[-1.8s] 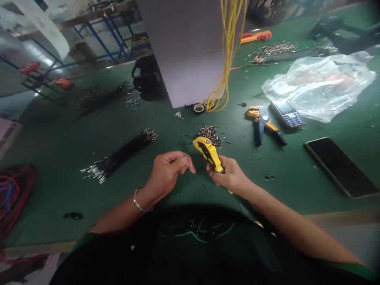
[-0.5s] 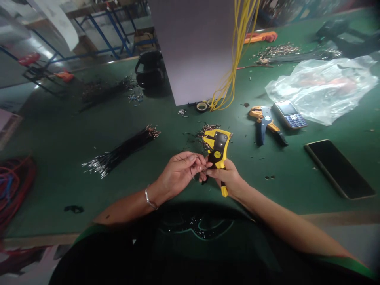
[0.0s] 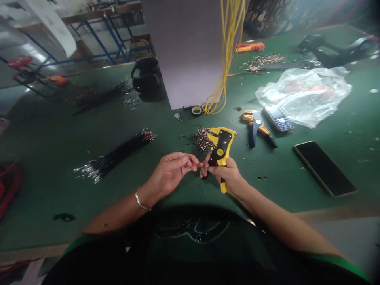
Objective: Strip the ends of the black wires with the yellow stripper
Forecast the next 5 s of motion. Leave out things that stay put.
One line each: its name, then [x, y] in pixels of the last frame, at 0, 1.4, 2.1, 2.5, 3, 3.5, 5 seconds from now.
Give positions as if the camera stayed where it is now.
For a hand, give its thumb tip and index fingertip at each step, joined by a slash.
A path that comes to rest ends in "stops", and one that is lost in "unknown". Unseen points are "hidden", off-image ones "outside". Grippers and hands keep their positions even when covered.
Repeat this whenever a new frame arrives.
yellow wire stripper: [221, 151] [222, 151] [205, 161] [203, 164] [200, 174] [199, 176] [202, 172]
short black wire: [186, 166] [188, 176] [179, 169] [181, 173] [179, 181] [179, 183] [180, 176]
left hand: [191, 160]/[194, 164] [204, 177]/[206, 183] [189, 164]/[190, 172] [192, 168]/[196, 178] [193, 179]/[193, 187] [196, 182]/[194, 188] [194, 177]/[194, 183]
right hand: [207, 170]/[208, 163] [209, 168]/[210, 162] [202, 184]/[197, 172] [200, 182]/[198, 177] [207, 180]/[201, 172] [208, 182]/[204, 178] [206, 180]/[207, 180]

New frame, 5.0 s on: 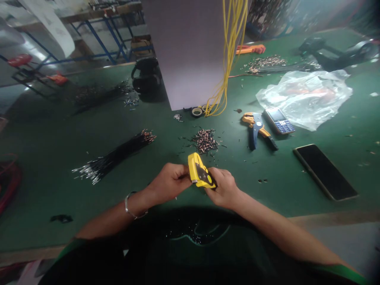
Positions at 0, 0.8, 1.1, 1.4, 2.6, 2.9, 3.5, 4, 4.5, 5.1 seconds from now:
yellow wire stripper: [202, 174] [210, 162] [207, 163] [205, 167] [204, 166] [206, 159] [190, 174] [196, 178] stops
short black wire: [181, 179] [181, 171] [182, 178] [181, 162] [184, 153] [173, 147] [159, 146] [167, 148] [179, 153] [182, 157]
left hand: [195, 180]/[195, 186] [190, 166]/[194, 162] [197, 175]/[204, 174] [192, 164]/[199, 164] [188, 157]/[190, 163] [181, 151]/[183, 157] [166, 146]/[169, 153] [176, 150]/[178, 157] [184, 158]/[188, 164] [188, 163]/[191, 170]
right hand: [207, 183]/[208, 183] [206, 181]/[206, 175] [205, 184]/[204, 178] [202, 188]/[201, 181] [204, 184]/[202, 179] [203, 179]/[201, 170] [197, 180]/[198, 172] [189, 177]/[183, 169] [192, 178]/[191, 183] [189, 176]/[196, 183]

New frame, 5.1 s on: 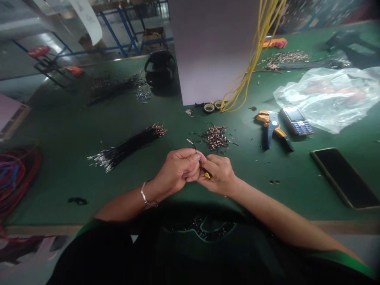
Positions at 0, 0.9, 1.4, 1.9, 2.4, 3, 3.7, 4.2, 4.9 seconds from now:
left hand: [202, 156]/[205, 163] [203, 157]/[206, 165] [204, 158]/[206, 165] [204, 158]/[205, 166] [205, 158]/[208, 165] [206, 158]/[207, 164] [204, 157]/[206, 163] [188, 140]/[191, 144] [182, 132]/[183, 141]
right hand: [200, 170]/[207, 177] [205, 168]/[210, 179] [206, 167]/[211, 179] [206, 167]/[211, 179] [206, 167]/[210, 178] [206, 166]/[209, 176] [207, 166]/[209, 175] [206, 164]/[205, 167] [212, 153]/[210, 156]

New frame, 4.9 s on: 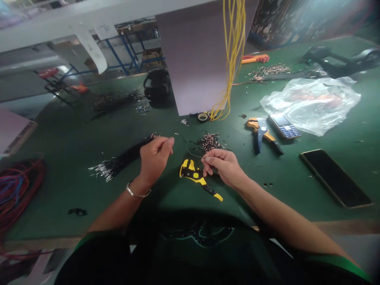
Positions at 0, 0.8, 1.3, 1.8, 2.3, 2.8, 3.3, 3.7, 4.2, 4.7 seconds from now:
yellow wire stripper: [197, 176] [197, 176] [195, 174] [202, 170] [190, 175] [214, 151] [207, 159] [207, 154] [205, 157] [205, 159]
short black wire: [190, 151] [197, 165] [176, 159] [171, 150] [191, 210] [178, 157] [174, 157] [173, 158] [186, 164] [188, 166]
left hand: [175, 141]/[177, 149] [194, 164]/[197, 167] [187, 154]/[188, 155] [180, 149]/[181, 150] [198, 211]/[203, 210] [188, 157]/[190, 158] [184, 151]/[185, 151] [186, 154]/[186, 155] [193, 163]/[198, 162] [197, 167]/[203, 164]
right hand: [204, 159]/[203, 162] [206, 159]/[207, 163] [196, 177]/[201, 168] [206, 175]/[206, 169] [203, 181]/[195, 182] [222, 172]/[202, 155] [207, 178]/[198, 159] [212, 179]/[199, 158] [208, 179]/[200, 168] [210, 177]/[204, 171]

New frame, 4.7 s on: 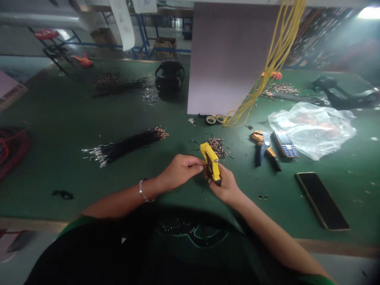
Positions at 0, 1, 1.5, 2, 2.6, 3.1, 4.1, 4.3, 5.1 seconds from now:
yellow wire stripper: [211, 162] [203, 173] [202, 172] [203, 170] [214, 160] [215, 160] [204, 168] [203, 169] [211, 159]
short black wire: [193, 166] [187, 167] [187, 166] [188, 165] [187, 162] [196, 169] [191, 151] [192, 151] [187, 141]
left hand: [202, 169]/[209, 168] [202, 173]/[201, 175] [203, 177]/[203, 173] [202, 176]/[202, 173] [200, 158]/[202, 165] [204, 165]/[212, 162] [201, 154]/[202, 158] [200, 152]/[201, 157] [192, 144]/[196, 147]
right hand: [212, 181]/[207, 174] [210, 182]/[208, 167] [209, 183]/[206, 173] [208, 183]/[206, 176] [208, 178]/[210, 174] [209, 180]/[211, 175] [203, 187]/[202, 181] [203, 186]/[202, 180] [209, 182]/[203, 169]

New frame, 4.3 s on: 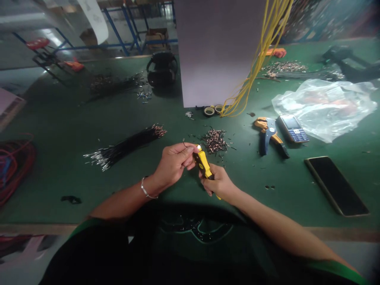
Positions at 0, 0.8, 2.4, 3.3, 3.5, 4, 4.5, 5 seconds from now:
yellow wire stripper: [204, 163] [211, 153] [231, 138] [207, 159] stops
short black wire: [188, 147] [182, 137] [197, 142] [167, 137] [167, 137] [169, 135] [169, 135] [174, 140]
left hand: [195, 147]/[198, 152] [188, 139]/[193, 142] [198, 132]/[199, 133] [170, 137]/[171, 134] [170, 138]/[171, 135] [169, 137]/[170, 133] [169, 136]/[169, 132] [175, 140]/[176, 137]
right hand: [204, 181]/[202, 175] [209, 177]/[203, 164] [228, 164]/[219, 147] [212, 188]/[195, 169] [210, 187]/[193, 169] [213, 186]/[193, 165] stops

